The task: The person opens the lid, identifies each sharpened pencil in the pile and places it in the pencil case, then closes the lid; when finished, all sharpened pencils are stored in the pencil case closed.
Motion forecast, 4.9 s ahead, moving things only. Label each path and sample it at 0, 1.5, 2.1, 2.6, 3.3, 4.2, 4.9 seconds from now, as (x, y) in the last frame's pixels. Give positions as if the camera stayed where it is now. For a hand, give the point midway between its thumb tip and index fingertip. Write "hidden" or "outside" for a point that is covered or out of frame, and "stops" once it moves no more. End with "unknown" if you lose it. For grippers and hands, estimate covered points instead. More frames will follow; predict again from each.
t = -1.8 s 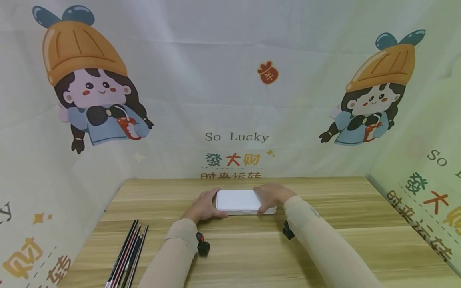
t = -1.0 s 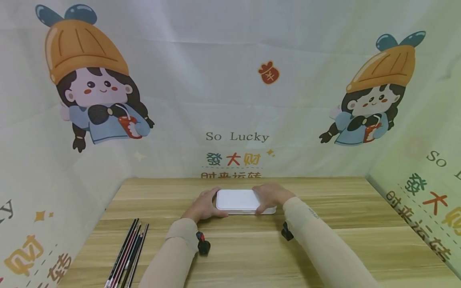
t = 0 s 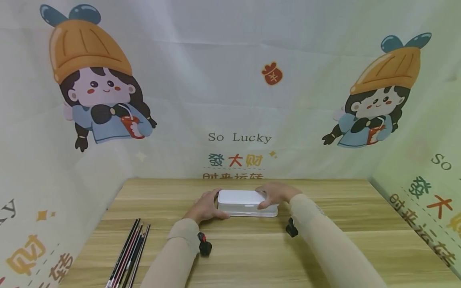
right hand: (249, 195) (261, 170) (262, 173) (259, 195) (260, 200) stops

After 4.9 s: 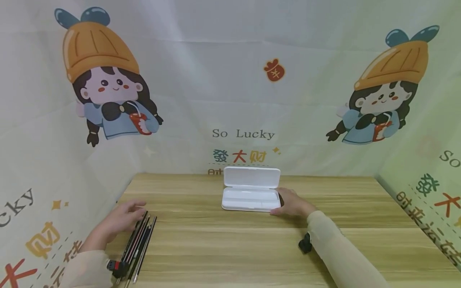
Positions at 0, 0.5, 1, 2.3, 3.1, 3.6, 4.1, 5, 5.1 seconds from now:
red pencil: (136, 245) (136, 245) (136, 245) (136, 245) (136, 245) (131, 249) (129, 245) (132, 233) (135, 229)
pair of dark pencils: hidden (129, 243) (126, 246) (115, 254) (114, 248) stops
left hand: (146, 201) (144, 204) (149, 203) (135, 220) (141, 219) (136, 232) (136, 228) (141, 214) (143, 210)

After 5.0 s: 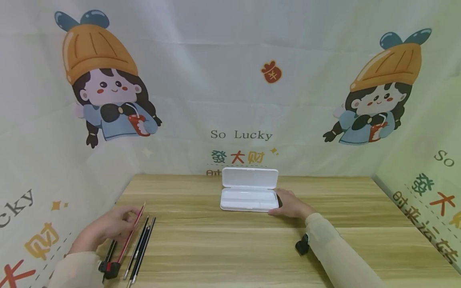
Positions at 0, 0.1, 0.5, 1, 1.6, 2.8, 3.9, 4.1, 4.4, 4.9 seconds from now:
red pencil: (131, 234) (133, 230) (146, 215) (168, 194) (186, 181) (216, 177) (227, 182) (231, 180) (240, 180) (250, 196)
left hand: (140, 215) (142, 211) (153, 198) (169, 181) (185, 172) (212, 167) (225, 172) (229, 174) (234, 179) (231, 180)

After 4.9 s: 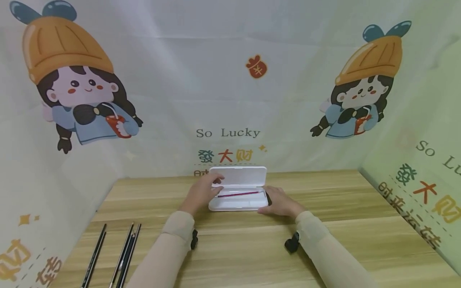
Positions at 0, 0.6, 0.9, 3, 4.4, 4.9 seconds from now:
black sharpened pencil: (122, 255) hidden hidden (116, 247) (155, 202) (175, 192)
left hand: (220, 180) (184, 179) (153, 191) (124, 225) (157, 185) (175, 178)

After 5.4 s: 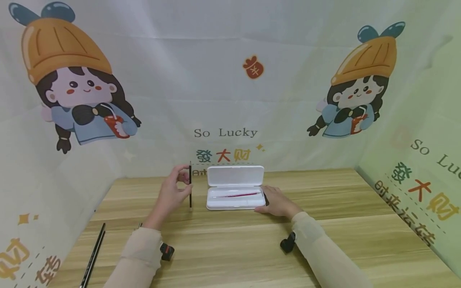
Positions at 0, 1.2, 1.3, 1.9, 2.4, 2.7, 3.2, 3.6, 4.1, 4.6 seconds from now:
black sharpened pencil: (190, 185) (208, 176) (209, 178) (216, 175) (223, 175) (238, 185) (235, 197) stops
left hand: (188, 173) (205, 167) (206, 167) (214, 167) (220, 170) (214, 170) (195, 173) (172, 178) (148, 192) (133, 217)

